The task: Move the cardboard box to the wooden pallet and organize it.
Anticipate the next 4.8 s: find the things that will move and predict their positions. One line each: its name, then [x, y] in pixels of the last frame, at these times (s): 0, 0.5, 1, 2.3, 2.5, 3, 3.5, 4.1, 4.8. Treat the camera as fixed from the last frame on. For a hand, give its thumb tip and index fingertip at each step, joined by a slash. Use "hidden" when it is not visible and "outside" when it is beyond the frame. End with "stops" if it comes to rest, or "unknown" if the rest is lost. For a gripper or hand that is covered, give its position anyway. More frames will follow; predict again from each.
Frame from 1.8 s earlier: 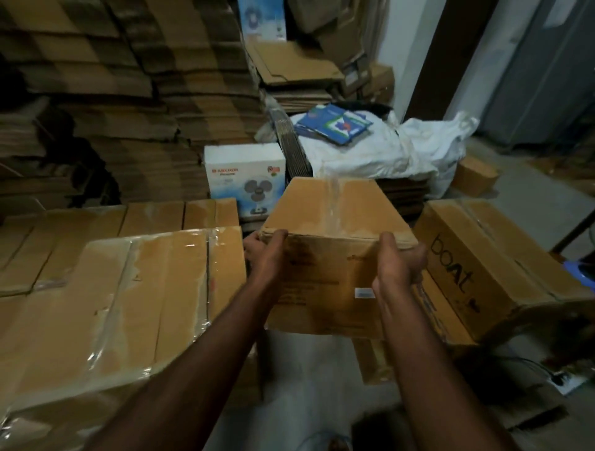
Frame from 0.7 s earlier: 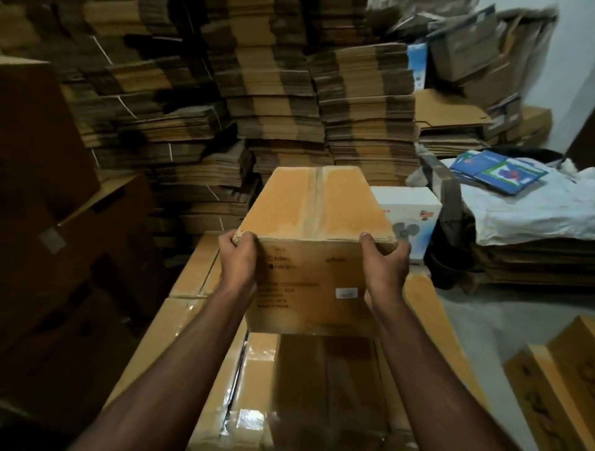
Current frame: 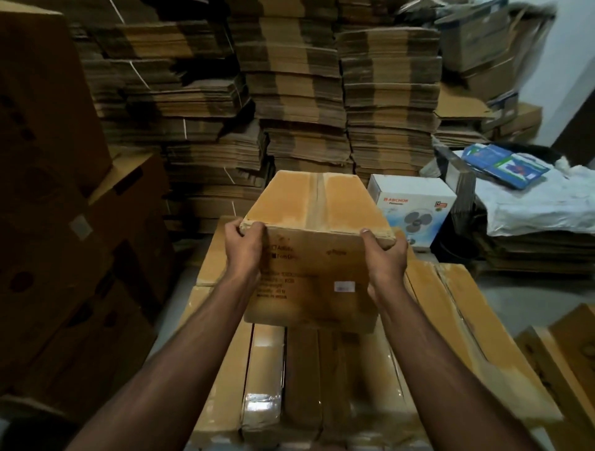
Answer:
taped brown cardboard box: [314, 246] [291, 273] [290, 281] [295, 316] [295, 319] [295, 321] [294, 321] [292, 316] [292, 316]
left hand: [260, 224]/[249, 221] [235, 246]/[228, 242] [248, 271]/[242, 267] [247, 377]/[239, 379] [248, 381]/[239, 386] [245, 386]/[240, 390] [243, 389]/[240, 392] [279, 364]/[281, 360] outside
right hand: [364, 229]/[385, 231] [326, 251]/[340, 259] [322, 274]/[338, 279] [337, 397]/[345, 392] [341, 406]/[346, 402] [342, 413]/[343, 406] [320, 416]/[320, 404] [350, 398]/[352, 380] outside

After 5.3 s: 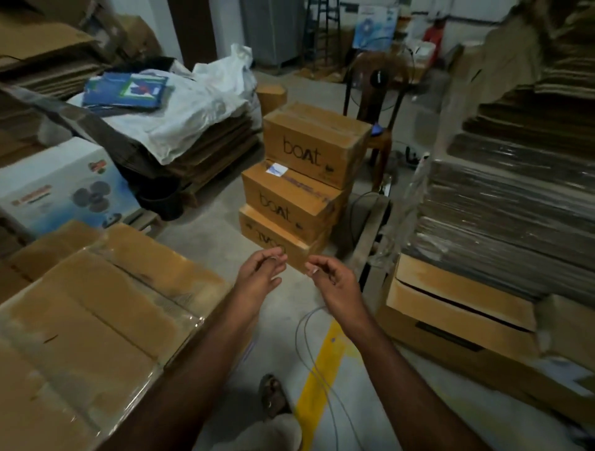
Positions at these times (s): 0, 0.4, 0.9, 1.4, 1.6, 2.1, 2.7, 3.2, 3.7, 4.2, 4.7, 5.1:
boAt cardboard box with clear tape: [314, 144] [314, 144] [314, 144] [311, 146] [308, 148] [307, 147] [285, 142] [210, 130] [29, 220] outside outside outside
left hand: [278, 257]/[284, 251] [303, 181]/[306, 180] [328, 140]/[332, 142] [352, 137]/[349, 144] [354, 144]/[356, 140] [340, 133]/[341, 142] [280, 105]/[273, 117] [223, 105]/[209, 114] [47, 250]/[19, 272] unknown
right hand: [309, 266]/[305, 258] [344, 183]/[341, 177] [360, 129]/[358, 127] [357, 124]/[361, 123] [360, 127]/[365, 120] [354, 108]/[357, 117] [323, 90]/[326, 90] [281, 76]/[281, 71] [161, 126]/[146, 114] outside outside unknown

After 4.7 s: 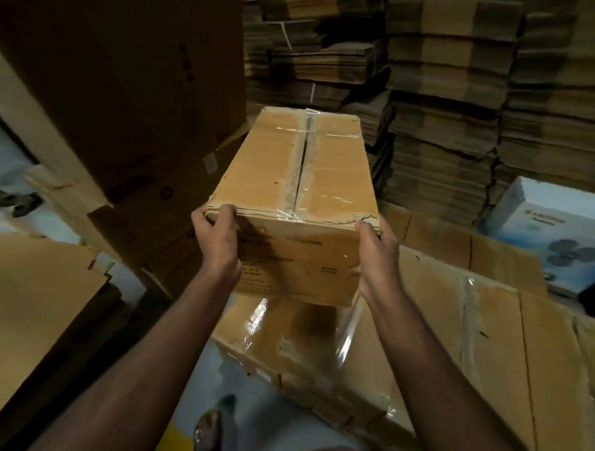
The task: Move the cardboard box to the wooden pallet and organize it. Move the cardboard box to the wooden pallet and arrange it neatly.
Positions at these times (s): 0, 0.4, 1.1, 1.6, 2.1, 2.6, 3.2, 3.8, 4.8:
boAt cardboard box with clear tape: [297, 205] [264, 192] [266, 225] [267, 243] [265, 251] [261, 253] [257, 253] [251, 265] hidden
left hand: [232, 208]/[218, 205] [215, 178]/[210, 176] [227, 240]/[228, 235] [218, 272]/[219, 268] [208, 294]/[209, 288] [205, 300]/[207, 294] [204, 302]/[207, 297] [239, 313]/[242, 301] outside
right hand: [359, 223]/[360, 211] [295, 207]/[317, 212] [289, 264]/[310, 267] [282, 304]/[295, 307] [273, 338]/[280, 336] [273, 348]/[272, 342] [262, 343]/[272, 335] [281, 366]/[294, 350] outside

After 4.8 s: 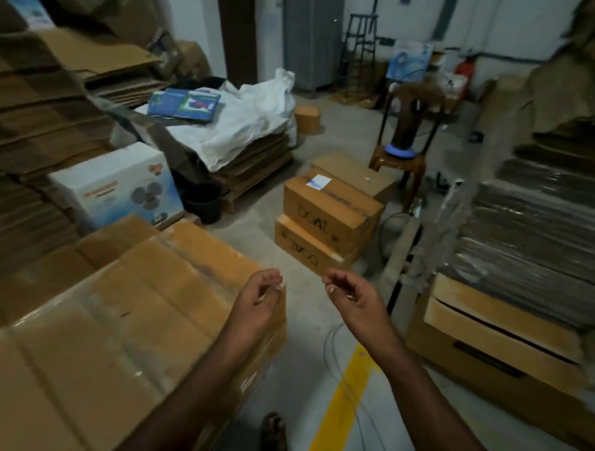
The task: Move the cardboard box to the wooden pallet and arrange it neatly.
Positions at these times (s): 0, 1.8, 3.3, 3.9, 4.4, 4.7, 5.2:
cardboard box with white label and blue printed tape: [330, 209] [335, 179] [232, 113] [127, 129] [117, 175] [115, 178] [115, 185]
left hand: [276, 289]/[280, 274] [353, 215]/[354, 212] [194, 132]/[186, 130] [100, 163]/[88, 163] [107, 224]/[92, 231] [114, 236]/[101, 238] [125, 247]/[110, 253]
right hand: [327, 288]/[324, 272] [371, 203]/[376, 207] [250, 103]/[251, 103] [164, 141]/[166, 140] [163, 197]/[164, 196] [166, 205]/[167, 205] [178, 221]/[177, 215]

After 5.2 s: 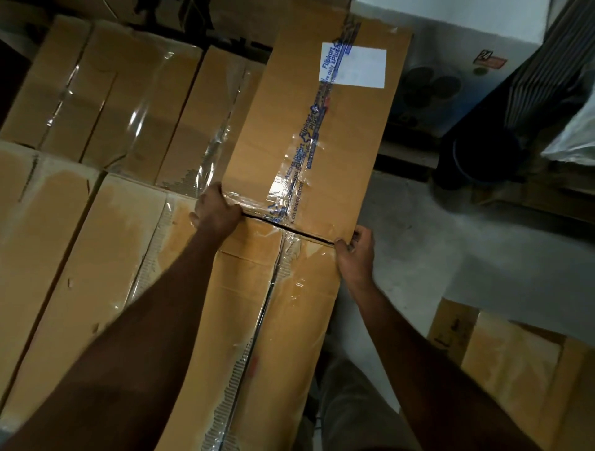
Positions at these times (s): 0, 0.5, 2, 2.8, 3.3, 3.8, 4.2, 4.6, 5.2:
cardboard box with white label and blue printed tape: [311, 126] [311, 123] [342, 141] stops
cardboard box with yellowish tape: hidden hidden [456, 364] [456, 364] [453, 358] [452, 349] [449, 378] [417, 426] [495, 385]
left hand: [240, 209]/[229, 191] [235, 206]/[214, 186] outside outside outside outside outside/[491, 441] outside outside
right hand: [335, 241]/[348, 229] [334, 240]/[347, 228] outside outside outside outside outside outside unknown

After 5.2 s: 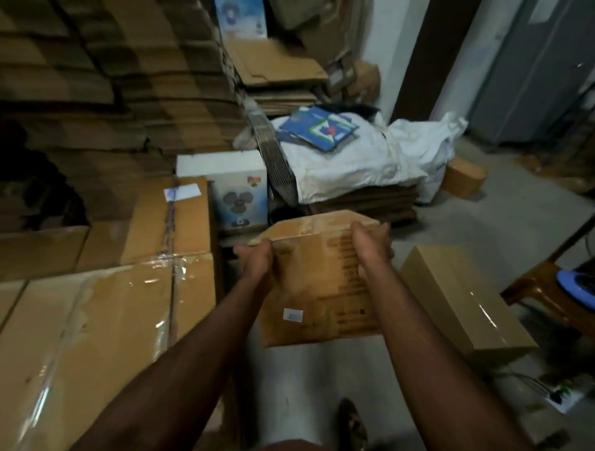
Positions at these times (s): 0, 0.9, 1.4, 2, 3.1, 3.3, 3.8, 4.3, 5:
cardboard box with yellowish tape: [321, 279] [126, 183] [51, 209] [51, 203] [83, 222] [81, 224] [79, 227] [74, 226] [41, 221]
left hand: [271, 239]/[251, 244] outside outside outside [14, 246]/[7, 249] [20, 260]/[19, 255] [38, 281]/[28, 264] [44, 280]/[30, 265] outside
right hand: [356, 222]/[380, 225] [134, 126]/[165, 118] [20, 162]/[52, 154] [29, 181]/[48, 170] [100, 241]/[122, 227] [98, 260]/[119, 241] [91, 272]/[98, 254] [81, 280]/[95, 259] [27, 263]/[43, 229]

